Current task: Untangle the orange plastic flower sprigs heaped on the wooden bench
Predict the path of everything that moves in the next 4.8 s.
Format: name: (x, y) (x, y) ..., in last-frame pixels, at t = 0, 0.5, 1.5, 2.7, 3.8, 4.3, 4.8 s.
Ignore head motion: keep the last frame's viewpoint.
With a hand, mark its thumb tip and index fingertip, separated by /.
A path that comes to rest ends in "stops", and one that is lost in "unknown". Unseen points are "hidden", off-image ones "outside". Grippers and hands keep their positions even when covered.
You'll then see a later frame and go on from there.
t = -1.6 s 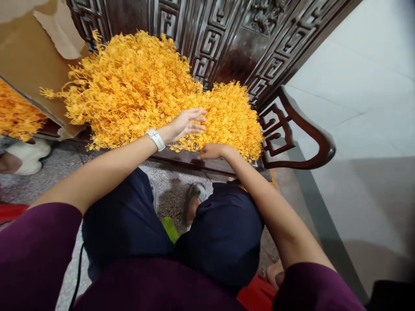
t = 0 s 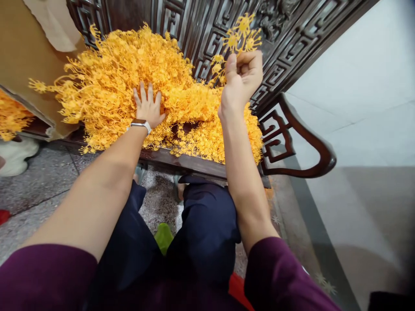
orange plastic flower sprig: (235, 45) (287, 35) (294, 95) (281, 117) (273, 117) (267, 111) (248, 122)
left hand: (171, 115)/(160, 92) (171, 119)/(163, 98) (216, 106)/(212, 109) (278, 127)/(255, 124) (269, 112)/(253, 119) (260, 92)/(247, 103) unknown
right hand: (236, 48)/(228, 62) outside (346, 74)/(314, 91) (308, 107)/(278, 112) (280, 134)/(287, 116) (276, 125)/(279, 122) (301, 117)/(293, 123)

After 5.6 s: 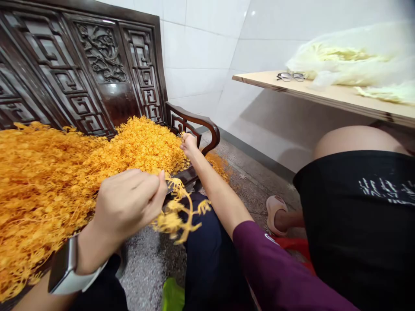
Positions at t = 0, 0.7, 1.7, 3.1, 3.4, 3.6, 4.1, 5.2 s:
orange plastic flower sprig: (178, 210) (134, 171) (141, 168) (119, 155) (116, 163) (115, 162) (124, 164) (130, 161)
left hand: (161, 176)/(144, 201) (129, 173)/(127, 182) (134, 170)/(134, 179) (112, 150)/(112, 163) (105, 156)/(108, 169) (102, 156)/(106, 170) (110, 152)/(116, 160) (116, 158)/(113, 165)
right hand: (177, 134)/(180, 136) (141, 120)/(143, 126) (141, 146)/(139, 147) (167, 307)/(131, 305) (130, 153)/(126, 171) (139, 124)/(130, 131) (147, 150)/(136, 158) (145, 143)/(151, 149)

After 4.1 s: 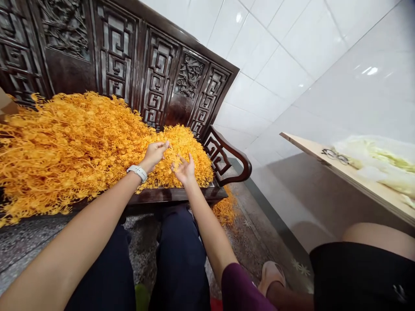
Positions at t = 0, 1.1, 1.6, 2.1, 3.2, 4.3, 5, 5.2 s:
orange plastic flower sprig: (173, 155) (180, 156) (167, 147) (158, 145) (169, 153) (173, 157) (156, 148) (159, 149)
left hand: (171, 142)/(169, 150) (168, 148)/(164, 153) (165, 139)/(164, 146) (157, 138)/(157, 144) (163, 141)/(163, 146) (170, 130)/(169, 136) (151, 130)/(151, 139) (158, 131)/(157, 139)
right hand: (190, 154)/(179, 155) (200, 148)/(202, 155) (182, 192)/(183, 204) (207, 165)/(196, 171) (191, 151)/(192, 152) (175, 187)/(178, 190) (191, 148)/(186, 145) (182, 171)/(178, 161)

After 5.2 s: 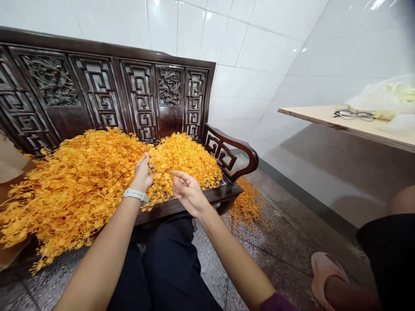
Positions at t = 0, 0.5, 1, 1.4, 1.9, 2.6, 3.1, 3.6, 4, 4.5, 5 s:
orange plastic flower sprig: (157, 164) (177, 160) (201, 150) (190, 150) (191, 162) (198, 168) (189, 163) (196, 165) (195, 164) (198, 164) (199, 165)
left hand: (151, 149)/(154, 155) (172, 149)/(172, 154) (218, 175)/(196, 156) (209, 185)/(192, 160) (208, 184)/(196, 164) (207, 187)/(209, 172) (204, 182)/(196, 167) (208, 186)/(200, 168) (208, 186)/(199, 169) (207, 187)/(199, 168) (206, 185)/(200, 173)
right hand: (175, 183)/(173, 173) (255, 178)/(232, 172) (241, 183)/(227, 178) (214, 178)/(215, 177) (208, 180)/(213, 183) (207, 184)/(213, 186) (209, 192)/(212, 189) (212, 191)/(216, 187) (212, 192)/(214, 187) stops

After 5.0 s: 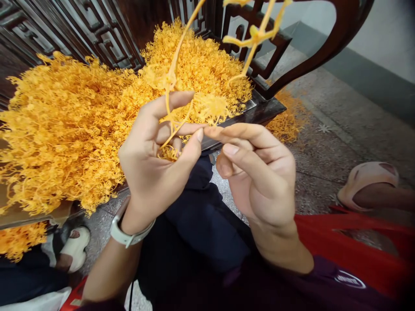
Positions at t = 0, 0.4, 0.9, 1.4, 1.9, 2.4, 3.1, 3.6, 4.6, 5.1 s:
orange plastic flower sprig: (180, 78) (180, 83) (192, 89) (209, 105) (191, 130) (152, 124) (164, 100) (170, 118) (176, 147) (183, 146)
left hand: (210, 131)/(189, 101) (192, 124)/(175, 108) (196, 129)/(183, 100) (213, 135)/(188, 114) (166, 105)/(165, 119) (125, 99)/(137, 108) (145, 105)/(159, 117) (156, 105)/(161, 118) (159, 112)/(159, 141) (171, 118)/(169, 141)
right hand: (226, 143)/(226, 132) (208, 172)/(209, 170) (236, 167)/(234, 170) (222, 163)/(238, 128) (192, 208)/(188, 221) unknown

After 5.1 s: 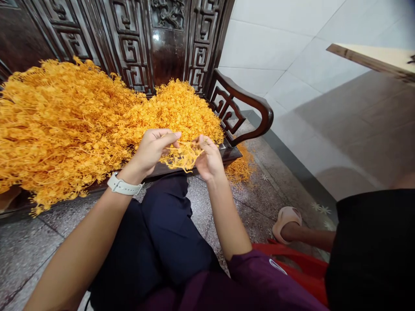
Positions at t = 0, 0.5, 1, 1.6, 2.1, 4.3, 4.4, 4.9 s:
orange plastic flower sprig: (183, 155) (162, 146) (172, 156) (152, 147) (172, 152) (156, 160) (157, 161) (168, 165)
left hand: (184, 135)/(178, 148) (156, 121)/(152, 131) (180, 136)/(172, 151) (147, 126)/(141, 135) (156, 130)/(156, 135) (141, 136)/(146, 145) (144, 136)/(147, 147) (157, 138)/(159, 149)
right hand: (199, 136)/(198, 142) (217, 135)/(211, 135) (183, 142)/(184, 146) (259, 219)/(249, 224) (212, 138)/(208, 136) unknown

